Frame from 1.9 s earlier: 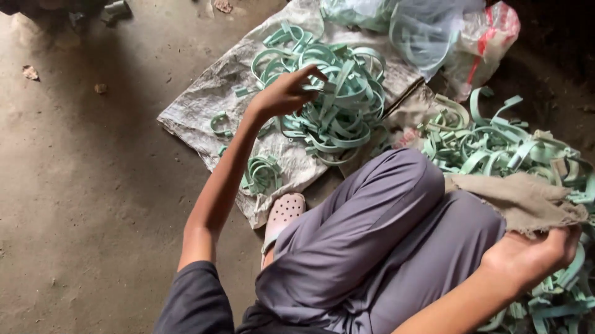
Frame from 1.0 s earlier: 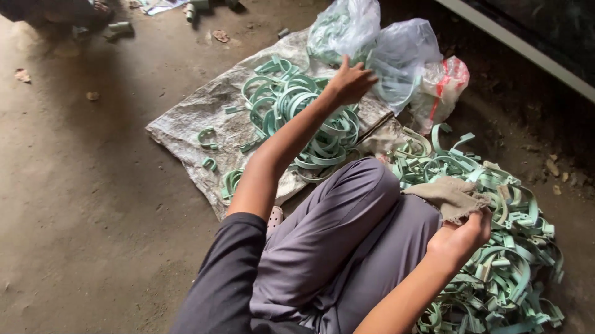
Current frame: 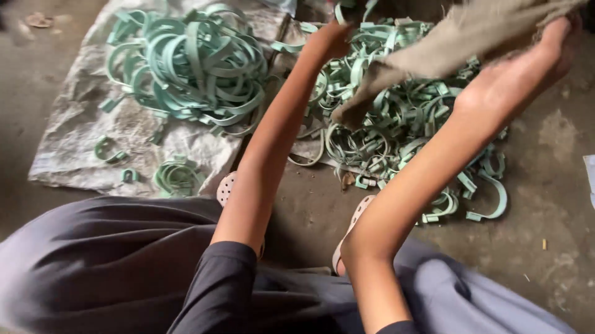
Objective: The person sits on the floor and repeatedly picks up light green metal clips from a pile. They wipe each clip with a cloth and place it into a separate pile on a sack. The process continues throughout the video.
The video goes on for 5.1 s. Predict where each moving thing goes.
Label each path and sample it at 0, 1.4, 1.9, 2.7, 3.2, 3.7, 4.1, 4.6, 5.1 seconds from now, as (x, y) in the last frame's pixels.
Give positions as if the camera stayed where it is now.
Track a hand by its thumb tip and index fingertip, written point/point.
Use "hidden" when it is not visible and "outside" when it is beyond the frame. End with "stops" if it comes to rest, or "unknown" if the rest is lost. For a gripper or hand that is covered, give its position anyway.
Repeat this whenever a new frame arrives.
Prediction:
beige wiping cloth: (456, 45) (368, 101) (317, 107) (379, 85) (408, 104) (406, 95) (406, 95) (407, 94) (414, 94)
light green curved clip: hidden (305, 89) (305, 89) (305, 89) (305, 89) (304, 80) (316, 68) (347, 36) (353, 78)
left hand: (338, 40)/(347, 38) (103, 31)/(106, 24) (135, 41)/(133, 41) (293, 93)/(296, 77) (296, 101)/(285, 86) (289, 83)/(287, 61) (302, 66)/(302, 45) (334, 42)/(326, 21) (358, 59)/(357, 45)
right hand: (553, 24)/(552, 14) (399, 82)/(395, 64) (350, 78)/(346, 58) (428, 62)/(426, 39) (460, 81)/(460, 64) (457, 74)/(456, 55) (459, 74)/(458, 56) (459, 77)/(456, 64) (473, 65)/(471, 60)

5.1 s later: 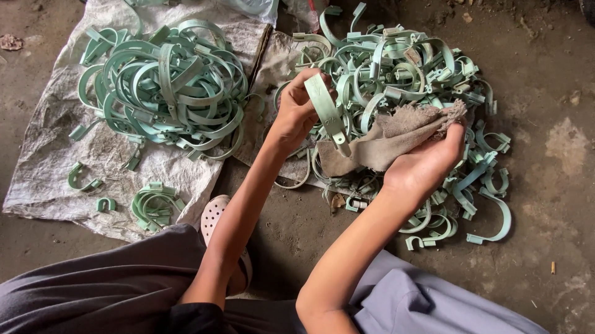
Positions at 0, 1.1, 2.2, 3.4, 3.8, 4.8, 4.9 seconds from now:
beige wiping cloth: (389, 137) (339, 119) (324, 117) (328, 162) (308, 153) (327, 147) (324, 147)
light green curved clip: (326, 109) (311, 67) (313, 73) (310, 78) (307, 76) (342, 86) (340, 85)
left hand: (323, 97)/(323, 80) (275, 92)/(261, 87) (271, 87)/(256, 72) (259, 117)/(242, 102) (255, 108)/(242, 95) (312, 111)/(303, 99) (310, 109)/(301, 99)
right hand: (452, 110)/(453, 99) (390, 101)/(379, 98) (369, 91)/(359, 94) (388, 138)/(373, 142) (333, 125)/(349, 120) (370, 112)/(366, 113) (366, 106)/(361, 112)

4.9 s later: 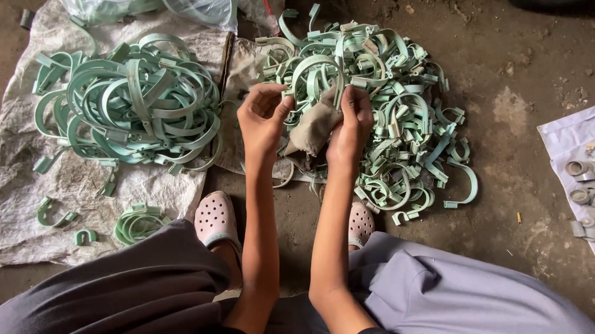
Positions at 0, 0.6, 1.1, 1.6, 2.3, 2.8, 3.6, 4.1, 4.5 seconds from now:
beige wiping cloth: (313, 128) (304, 123) (309, 135) (310, 130) (311, 138) (308, 142) (298, 127) (302, 129) (309, 125)
light green curved clip: (316, 71) (296, 69) (303, 73) (309, 81) (306, 82) (311, 87) (285, 74) (295, 72) (302, 71)
left hand: (295, 94)/(284, 87) (281, 91)/(272, 91) (287, 96)/(279, 95) (295, 105)/(283, 103) (291, 105)/(283, 105) (294, 108)/(280, 110) (269, 99)/(264, 101) (277, 96)/(271, 98) (285, 93)/(274, 97)
right hand: (347, 83)/(342, 90) (330, 86)/(330, 74) (332, 87)/(329, 87) (338, 91)/(342, 79) (336, 93)/(351, 75) (339, 93)/(337, 89) (317, 93)/(323, 78) (327, 88)/(320, 89) (332, 83)/(326, 84)

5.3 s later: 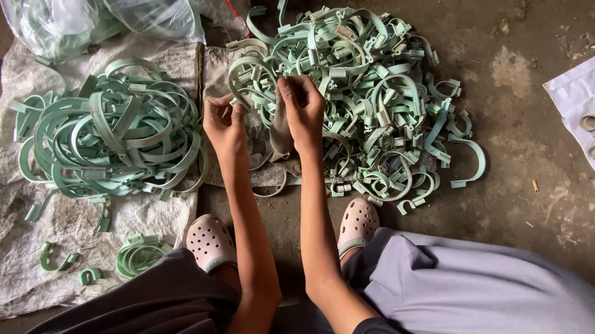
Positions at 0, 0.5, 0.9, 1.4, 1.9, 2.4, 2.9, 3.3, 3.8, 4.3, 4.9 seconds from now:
beige wiping cloth: (281, 125) (268, 117) (253, 104) (255, 99) (257, 98) (268, 123) (280, 160) (288, 147) (297, 113) (255, 126) (240, 178)
light green curved clip: (251, 74) (243, 71) (233, 56) (237, 51) (240, 53) (245, 54) (250, 69) (243, 78) (240, 68) (212, 95) (188, 138)
left hand: (235, 100)/(231, 104) (224, 95)/(222, 98) (216, 83)/(211, 90) (218, 74)/(218, 74) (218, 77)/(220, 74) (215, 97)/(213, 85) (233, 115)/(238, 107) (224, 109)/(229, 95) (215, 100)/(217, 80) (185, 113)/(186, 91) (154, 154)/(158, 117)
right hand: (280, 81)/(280, 87) (269, 79)/(272, 87) (260, 64)/(261, 73) (265, 58)/(268, 74) (265, 59)/(268, 74) (288, 78)/(285, 87) (309, 103)/(308, 118) (288, 102)/(299, 114) (331, 62)/(326, 62) (285, 79)/(285, 80) (295, 113)/(300, 108)

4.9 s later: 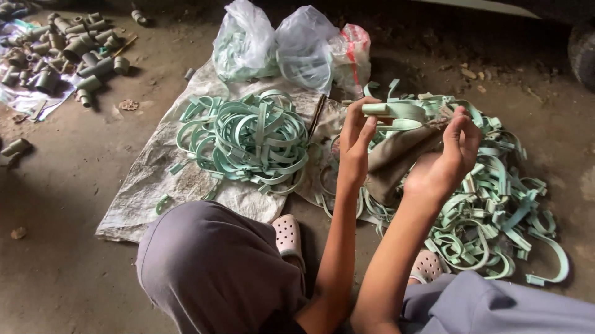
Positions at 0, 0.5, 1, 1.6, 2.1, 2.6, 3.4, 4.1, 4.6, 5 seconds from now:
beige wiping cloth: (402, 153) (427, 150) (423, 146) (429, 129) hidden hidden (403, 192) (403, 192) (363, 216) (368, 208)
light green curved clip: (394, 114) (443, 130) (424, 124) (423, 113) (427, 116) (422, 127) (437, 127) (421, 130) (387, 138) (375, 139)
left hand: (374, 116)/(380, 100) (426, 127)/(440, 109) (422, 130)/(421, 92) (411, 130)/(404, 95) (422, 125)/(422, 94) (418, 126)/(428, 100) (417, 129)/(421, 114) (399, 121)/(407, 109) (362, 117)/(364, 101) (348, 120)/(356, 112)
right hand: (462, 118)/(461, 118) (500, 131)/(501, 117) (464, 117)/(478, 103) (455, 108)/(474, 90) (451, 115)/(450, 97) (442, 127)/(438, 109) (465, 129)/(476, 111) (443, 138)/(434, 124) (364, 200)/(368, 202) (359, 233)/(369, 227)

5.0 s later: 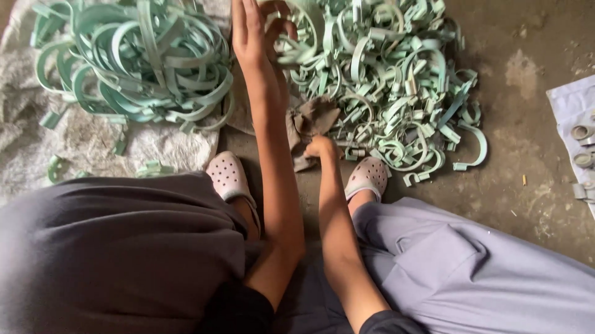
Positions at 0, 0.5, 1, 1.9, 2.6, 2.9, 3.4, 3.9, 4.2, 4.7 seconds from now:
beige wiping cloth: (311, 125) (314, 137) (315, 56) (303, 24) (316, 55) (299, 32) (339, 13) (334, 21) (357, 21) (327, 50)
light green curved clip: (299, 32) (282, 23) (281, 6) outside (308, 18) outside (330, 2) (322, 13) (316, 37) (304, 55)
left hand: (253, 3)/outside (237, 8)/outside (239, 3)/outside (225, 13)/(225, 7) outside outside outside outside outside/(278, 19) outside/(287, 26)
right hand: (305, 154)/(315, 146) (314, 137)/(309, 136) (344, 11)/outside (305, 10)/(311, 2) outside (322, 2)/outside outside outside outside (337, 19)/(341, 2)

